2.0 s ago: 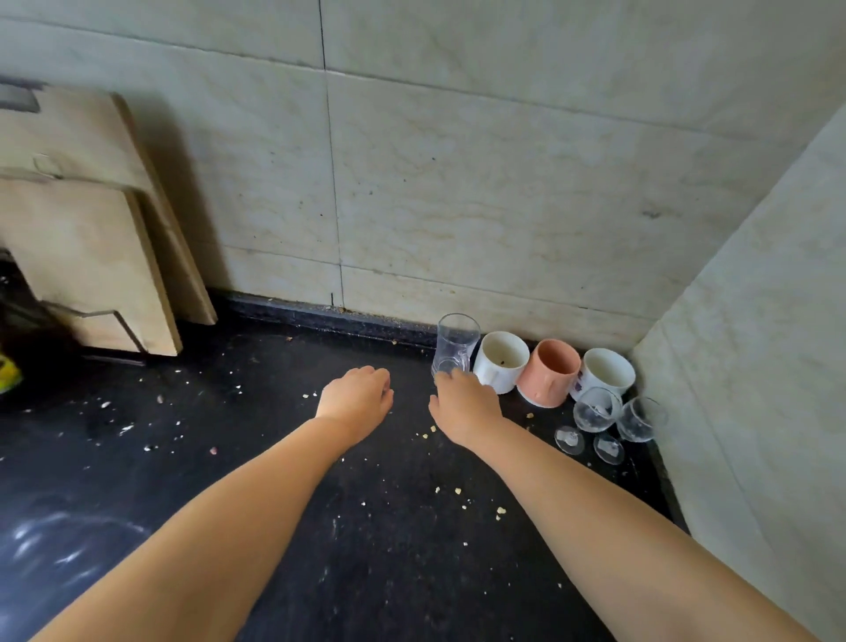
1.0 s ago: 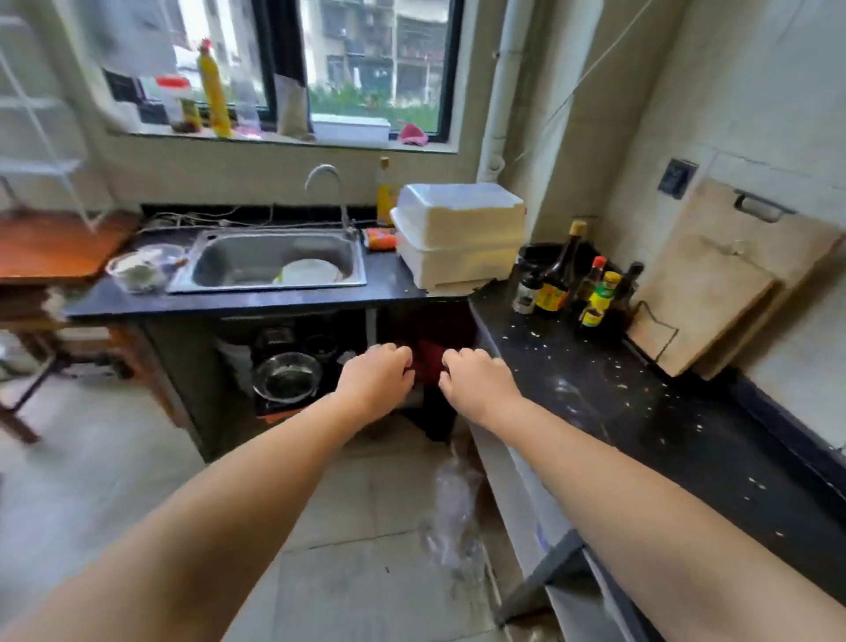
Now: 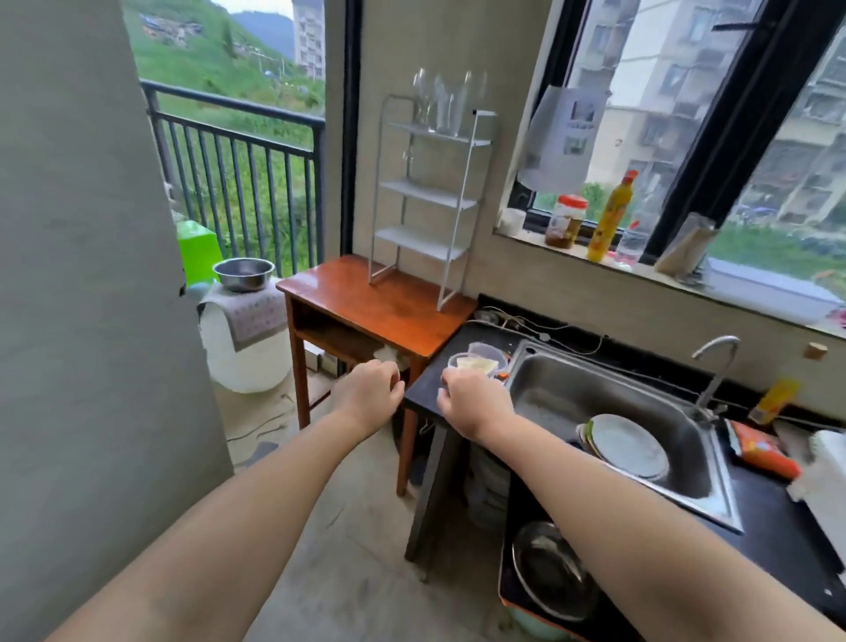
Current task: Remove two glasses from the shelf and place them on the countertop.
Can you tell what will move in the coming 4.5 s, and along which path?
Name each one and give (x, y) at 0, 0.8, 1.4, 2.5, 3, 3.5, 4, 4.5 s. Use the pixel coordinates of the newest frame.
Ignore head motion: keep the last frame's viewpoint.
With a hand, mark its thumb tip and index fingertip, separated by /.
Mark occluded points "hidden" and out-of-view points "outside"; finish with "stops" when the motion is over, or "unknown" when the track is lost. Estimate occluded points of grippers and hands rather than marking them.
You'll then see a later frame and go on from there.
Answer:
dimpled glass mug: hidden (416, 165) (416, 165) (409, 159) (382, 163) (363, 216) (427, 302) (611, 583)
tall ribbed glass mug: (449, 109) (449, 109) (449, 109) (446, 101) (426, 120) (416, 219) (465, 339) outside
left hand: (402, 375)/(395, 380) (371, 224)/(370, 228) (405, 165)/(410, 165) (405, 156)/(401, 162) (378, 159)/(371, 164) (361, 213)/(348, 214) (428, 296)/(415, 303) (610, 557)/(585, 556)
right hand: (438, 384)/(446, 381) (393, 229)/(397, 233) (438, 124)/(441, 117) (453, 88)/(448, 98) (435, 111)/(431, 120) (423, 214)/(413, 219) (472, 344)/(451, 348) outside

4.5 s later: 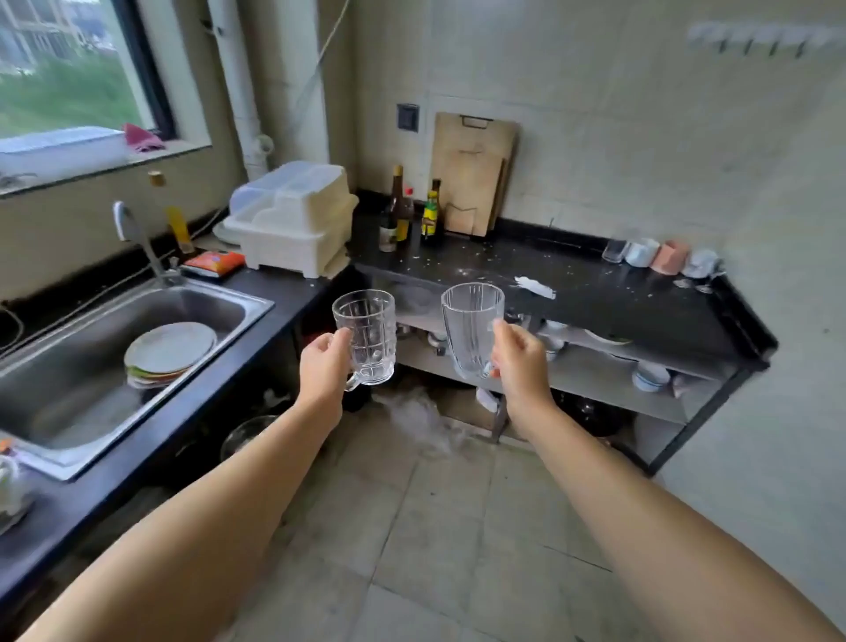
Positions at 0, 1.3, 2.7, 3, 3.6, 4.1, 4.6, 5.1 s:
dimpled glass mug: (366, 338) (582, 219) (622, 252) (623, 254) (622, 256) (622, 256) (622, 256) hidden
tall ribbed glass mug: (473, 330) (635, 223) (652, 256) (650, 255) (649, 258) (649, 258) (649, 258) hidden
left hand: (349, 335)/(347, 350) (573, 212)/(574, 218) (618, 255)/(623, 261) (620, 256)/(624, 262) (619, 243)/(617, 249) (617, 203)/(612, 206) (536, 214)/(528, 219) (447, 272)/(435, 278)
right hand: (492, 326)/(504, 354) (647, 222)/(648, 230) (656, 260)/(650, 265) (652, 262)/(644, 264) (654, 257)/(654, 264) (635, 217)/(637, 216) (557, 217)/(550, 216) (464, 270)/(451, 266)

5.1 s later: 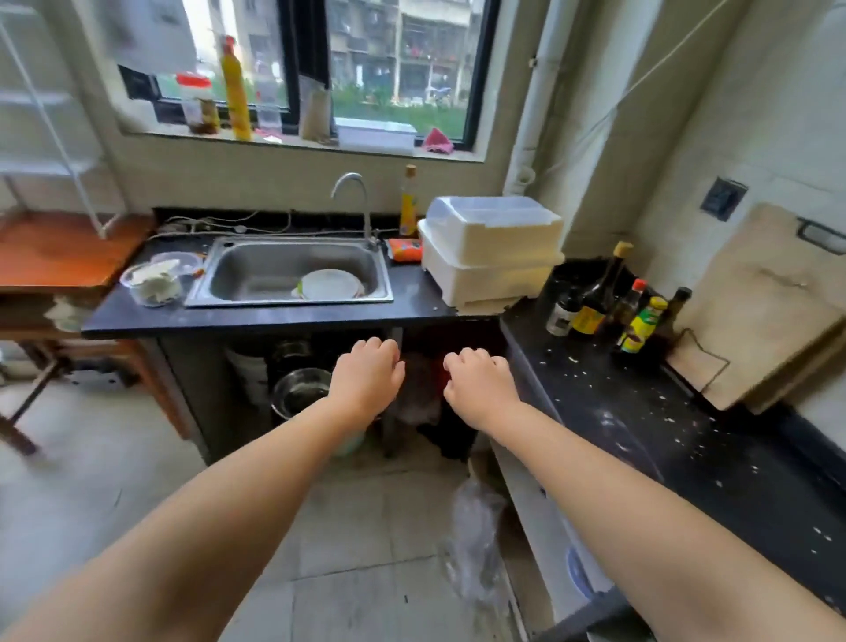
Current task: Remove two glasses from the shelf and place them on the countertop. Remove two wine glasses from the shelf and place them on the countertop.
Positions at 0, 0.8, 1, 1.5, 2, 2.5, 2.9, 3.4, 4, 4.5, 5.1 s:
medium wine glass: hidden outside outside outside outside outside outside outside outside (16, 107) (253, 310)
large wine glass: hidden outside outside outside outside outside outside outside outside (97, 139) (281, 399)
left hand: (402, 356)/(393, 354) outside outside outside outside outside outside outside outside (78, 158)/(61, 164) (262, 354)/(259, 367)
right hand: (449, 377)/(449, 362) outside outside outside outside outside outside outside outside (93, 170)/(88, 178) (260, 418)/(272, 412)

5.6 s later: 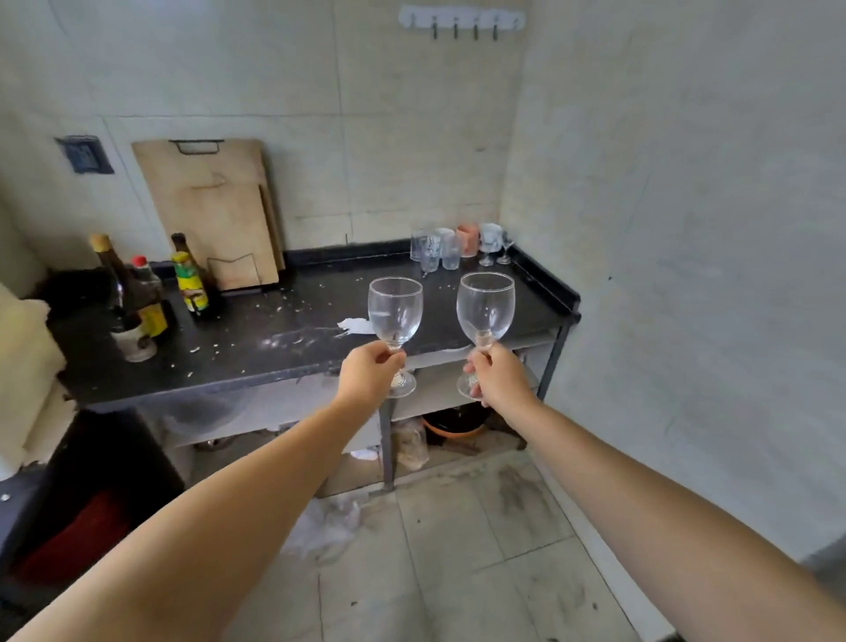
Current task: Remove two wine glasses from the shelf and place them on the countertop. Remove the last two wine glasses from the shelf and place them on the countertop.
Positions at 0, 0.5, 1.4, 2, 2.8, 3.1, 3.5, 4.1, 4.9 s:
medium wine glass: (395, 324) (482, 259) (481, 233) (475, 242) (472, 243) (474, 238) hidden hidden hidden
large wine glass: (485, 322) (544, 256) (520, 231) (510, 251) (508, 255) (507, 251) (509, 231) (509, 231) hidden
left hand: (400, 355)/(401, 368) (482, 282)/(484, 287) (482, 247)/(481, 251) (474, 257)/(475, 259) (471, 258)/(472, 262) (476, 254)/(472, 258) (484, 217)/(481, 225) (419, 223)/(411, 229) (268, 618)/outside
right hand: (477, 351)/(466, 355) (537, 277)/(529, 283) (512, 240)/(507, 246) (503, 258)/(498, 263) (501, 262)/(497, 265) (504, 258)/(506, 262) (511, 221)/(512, 229) (436, 221)/(435, 222) (269, 545)/(252, 542)

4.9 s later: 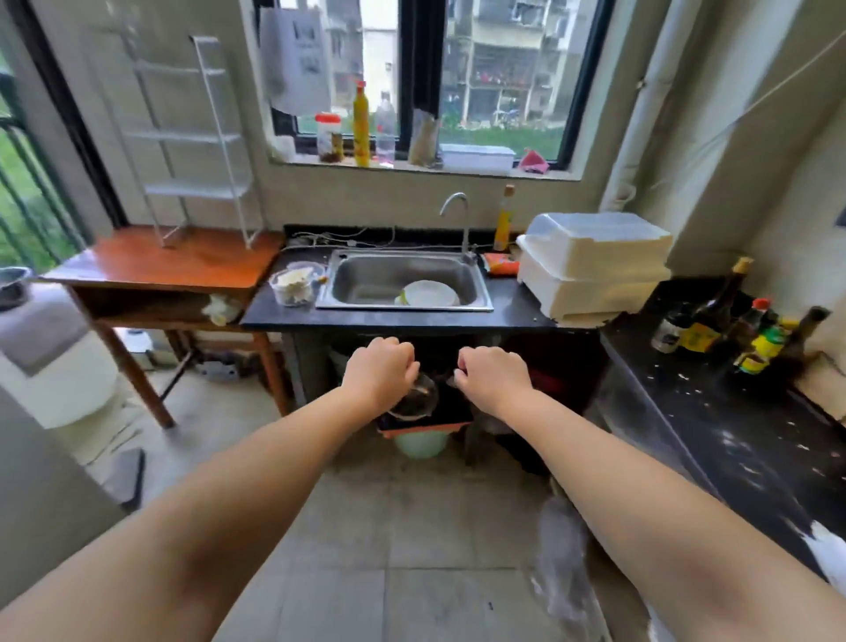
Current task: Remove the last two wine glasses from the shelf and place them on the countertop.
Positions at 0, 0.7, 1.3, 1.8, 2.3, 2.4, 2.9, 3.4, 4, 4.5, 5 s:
small wine glass: hidden (126, 27) (126, 27) (126, 27) (126, 27) (126, 27) (132, 29) (109, 13) (87, 44) (184, 129) (294, 224)
small wine glass: hidden (148, 29) (148, 29) (148, 29) (148, 29) (148, 29) (152, 28) (150, 13) (141, 49) (226, 132) (333, 245)
left hand: (417, 359)/(407, 359) (156, 249)/(155, 258) (99, 144)/(101, 155) (105, 68)/(108, 77) (132, 49)/(135, 53) (138, 52)/(142, 55) (139, 50)/(143, 56) (123, 36)/(133, 43) (110, 69)/(111, 75) (198, 151)/(207, 159) (310, 250)/(303, 255)
right hand: (455, 363)/(462, 362) (205, 252)/(216, 254) (146, 147)/(156, 150) (136, 67)/(144, 72) (157, 45)/(159, 49) (158, 49)/(157, 49) (161, 52)/(152, 49) (159, 38)/(152, 37) (150, 73)/(144, 75) (231, 152)/(225, 150) (335, 265)/(323, 263)

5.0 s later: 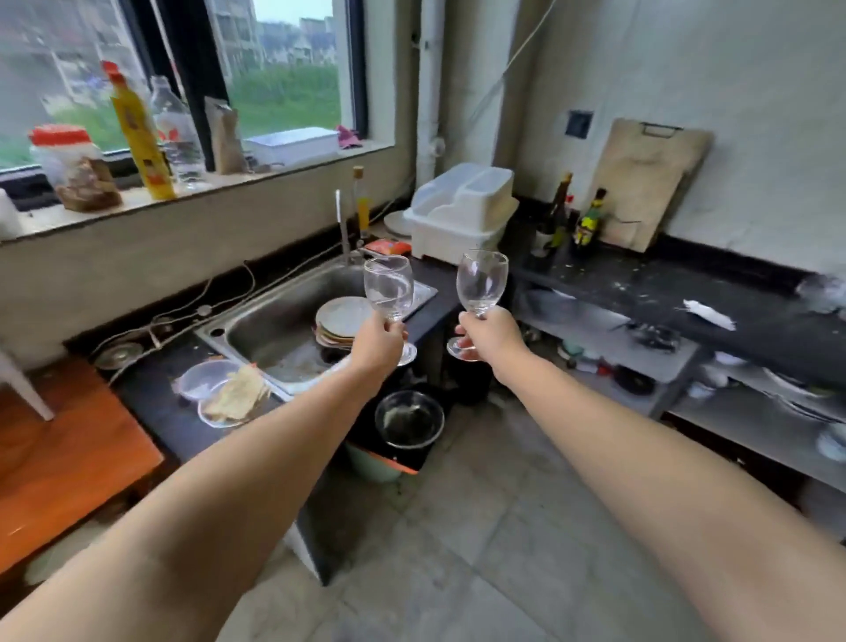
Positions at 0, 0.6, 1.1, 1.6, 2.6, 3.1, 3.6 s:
small wine glass: (390, 298) (622, 308) (780, 305) outside outside outside outside
small wine glass: (480, 293) (717, 340) outside outside outside outside outside
left hand: (395, 323)/(399, 333) (613, 332)/(618, 344) (759, 328)/(763, 338) outside outside outside outside
right hand: (464, 317)/(458, 322) (688, 357)/(682, 357) outside outside outside outside outside

